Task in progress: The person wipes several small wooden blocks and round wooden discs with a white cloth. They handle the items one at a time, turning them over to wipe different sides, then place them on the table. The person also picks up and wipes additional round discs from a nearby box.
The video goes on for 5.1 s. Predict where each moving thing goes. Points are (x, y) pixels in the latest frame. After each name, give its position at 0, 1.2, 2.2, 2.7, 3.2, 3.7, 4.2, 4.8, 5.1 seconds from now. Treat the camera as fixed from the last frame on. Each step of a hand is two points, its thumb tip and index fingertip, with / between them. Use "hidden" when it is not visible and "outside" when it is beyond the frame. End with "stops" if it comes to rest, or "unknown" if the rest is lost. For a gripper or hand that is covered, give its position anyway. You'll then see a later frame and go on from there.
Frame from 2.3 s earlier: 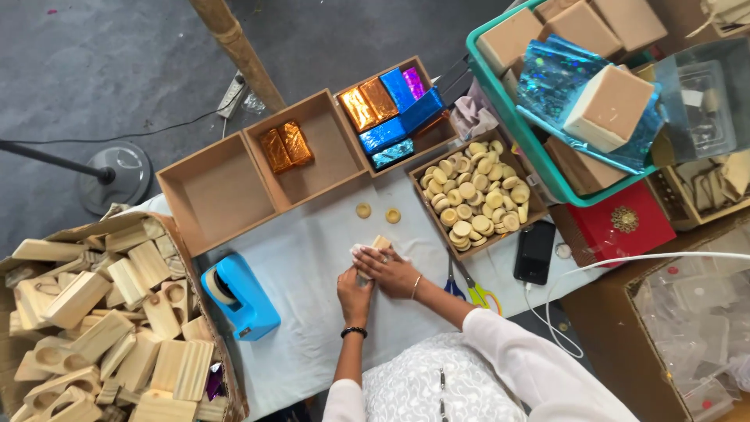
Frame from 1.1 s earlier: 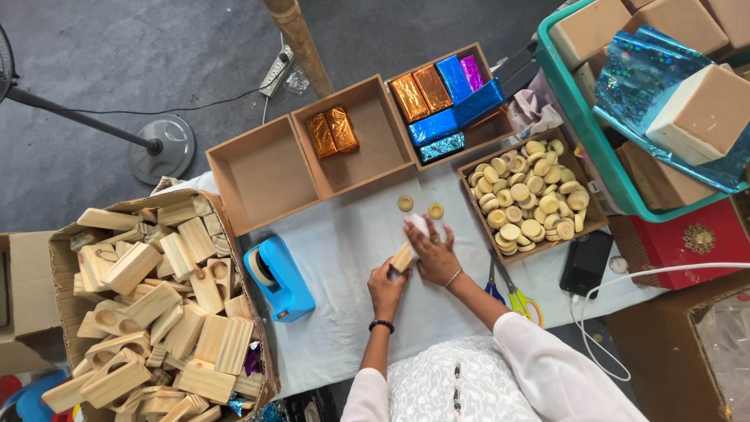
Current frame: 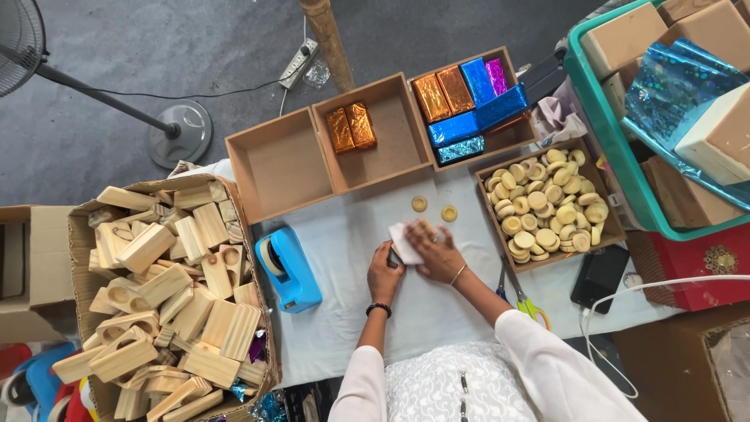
wooden block with swivel lid: (397, 252) (402, 240) (412, 247) (414, 235) (411, 242) (407, 238) (407, 233) (422, 247) (425, 249)
white cloth: (404, 243) (410, 218) (415, 227) (395, 240) (402, 225) (405, 227) (402, 231) (423, 240) (432, 226)
right hand: (419, 265)/(404, 233) (420, 255)/(413, 225) (429, 254)/(417, 228) (420, 256)/(393, 249) (422, 254)/(407, 231) (421, 254)/(404, 229) (423, 261)/(407, 235) (436, 258)/(421, 239) (438, 266)/(429, 232)

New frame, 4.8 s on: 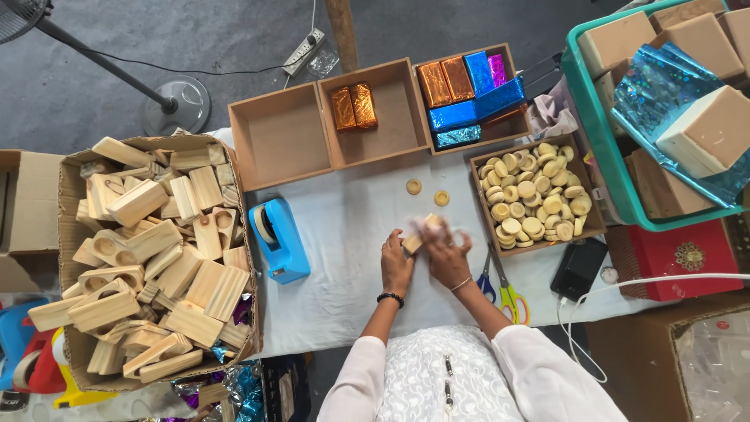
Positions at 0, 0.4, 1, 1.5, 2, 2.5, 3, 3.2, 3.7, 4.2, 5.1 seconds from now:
white cloth: (422, 229) (432, 216) (423, 233) (422, 235) (423, 239) (441, 227) (420, 240) (435, 221) (421, 234) (434, 226) (430, 228)
left hand: (416, 253)/(400, 231) (408, 257)/(409, 238) (417, 255)/(411, 242) (411, 256)/(409, 243) (410, 255)/(405, 245) (410, 263)/(406, 246) (412, 260)/(404, 239) stops
right hand: (434, 248)/(421, 227) (435, 255)/(429, 221) (428, 264)/(416, 236) (427, 264)/(415, 238) (426, 268)/(409, 241) (440, 263)/(428, 227) (429, 268)/(409, 239) (439, 254)/(428, 219) (431, 267)/(412, 238) (438, 256)/(424, 223) (437, 257)/(420, 229)

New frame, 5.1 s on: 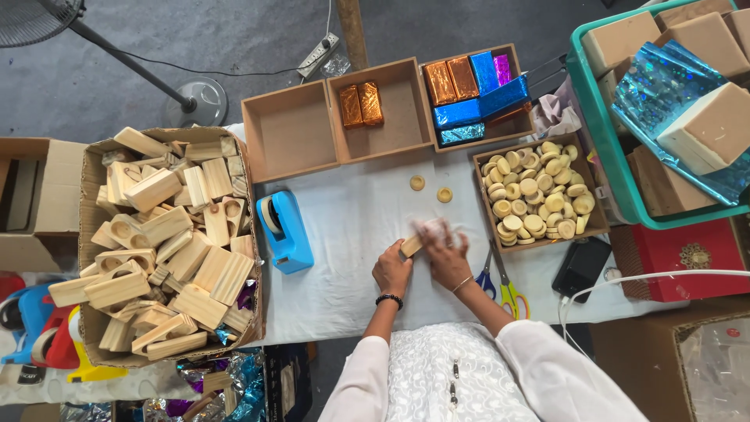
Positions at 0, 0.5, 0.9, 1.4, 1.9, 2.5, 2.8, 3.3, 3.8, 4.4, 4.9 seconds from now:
wooden block with swivel lid: (418, 241) (418, 240) (416, 241) (417, 244) (418, 241) (424, 229) (418, 238) (413, 259) (413, 248) (425, 243) (421, 286)
white cloth: (430, 229) (417, 236) (431, 229) (426, 234) (427, 230) (432, 210) (434, 197) (402, 243) (434, 242) (436, 240) (415, 251)
left hand: (408, 257)/(401, 240) (404, 257)/(399, 247) (408, 258)/(399, 240) (409, 259)/(402, 243) (411, 257)/(403, 239) (397, 233)/(419, 232) (404, 245)/(415, 244) (405, 254)/(409, 245) (396, 247)/(404, 241) (441, 264)/(414, 234) (400, 271)/(425, 277)
right hand: (437, 257)/(420, 228) (433, 259)/(411, 237) (434, 259)/(421, 226) (433, 261)/(418, 235) (432, 260)/(421, 232) (406, 258)/(394, 243) (426, 205)/(422, 183) (408, 238)/(404, 239) (432, 216)/(427, 224) (457, 210)/(439, 214) (425, 215)/(417, 218)

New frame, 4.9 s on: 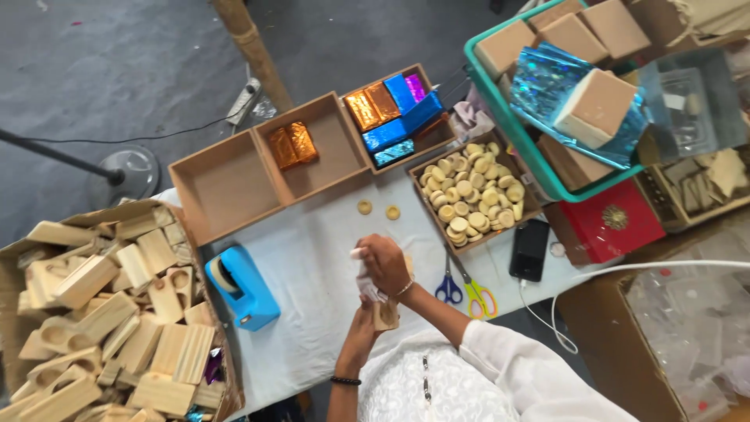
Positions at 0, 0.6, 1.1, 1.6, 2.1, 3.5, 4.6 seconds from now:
wooden block with swivel lid: (386, 307) (359, 296) (357, 289) (358, 286) (364, 289) stops
left hand: (361, 298)/(389, 297) (340, 288)/(362, 276) (338, 280)/(358, 274) (344, 277)/(359, 274) (352, 274)/(367, 274) (364, 271)/(372, 273) (355, 272)/(372, 272)
right hand: (368, 241)/(362, 244) (367, 292)/(354, 285) (363, 285)/(357, 275) (368, 277)/(367, 279) (368, 291)/(364, 281) (376, 283)/(375, 274) (377, 277)/(376, 273)

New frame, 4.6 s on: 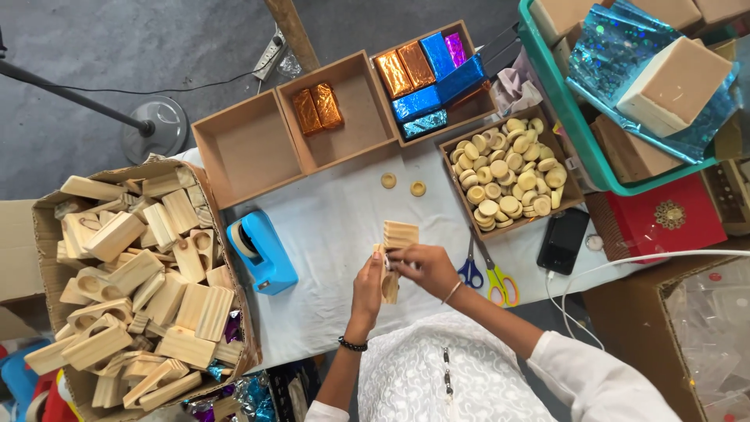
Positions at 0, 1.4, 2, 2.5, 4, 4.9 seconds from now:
wooden block with swivel lid: (388, 271) (321, 231) (301, 237) stops
white cloth: (387, 260) (419, 196) (408, 202) (413, 204) (405, 221) (390, 257)
round wooden disc: (417, 188) hidden hidden (410, 211) (404, 226) (378, 263)
left hand: (374, 254)/(391, 254) (320, 233)/(313, 225) (401, 259)/(405, 255) (403, 265)/(403, 262) (408, 262)/(396, 246) (377, 265)/(382, 253)
right hand: (396, 261)/(396, 256) (422, 199)/(427, 198) (413, 208)/(418, 200) (413, 207)/(411, 200) (404, 228)/(408, 225) (396, 277)/(381, 266)

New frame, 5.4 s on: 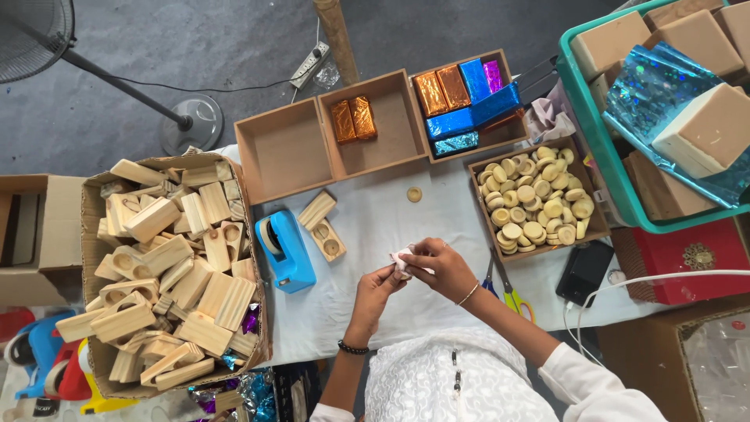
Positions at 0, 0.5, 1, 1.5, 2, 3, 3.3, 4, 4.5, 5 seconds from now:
white cloth: (402, 261) (412, 265) (409, 259) (408, 258) (410, 248) (427, 257) (431, 255) (419, 247) (413, 251) (411, 238)
round wooden disc: (398, 272) (404, 265) (403, 266) (398, 265) hidden hidden (358, 241) stops
round wooden disc: (414, 195) (414, 195) (414, 195) (414, 195) (414, 195) (414, 195) (416, 190) (412, 246) (406, 256) (401, 252)
left hand: (399, 271)/(408, 264) (405, 272)/(399, 260) (408, 272)/(400, 256) (406, 271)/(404, 258) (405, 268)/(401, 253) (370, 229)/(370, 219) (413, 202)/(413, 183) (415, 257)/(414, 246) (407, 263)/(401, 251) (404, 255)/(399, 242)
right hand: (409, 269)/(402, 254) (412, 265)/(409, 250) (413, 263)/(412, 248) (412, 260)/(411, 243) (412, 261)/(411, 244) (431, 254)/(429, 250) (436, 256)/(433, 252) (422, 254)/(423, 240) (416, 256)/(414, 240) (411, 249)/(410, 232)

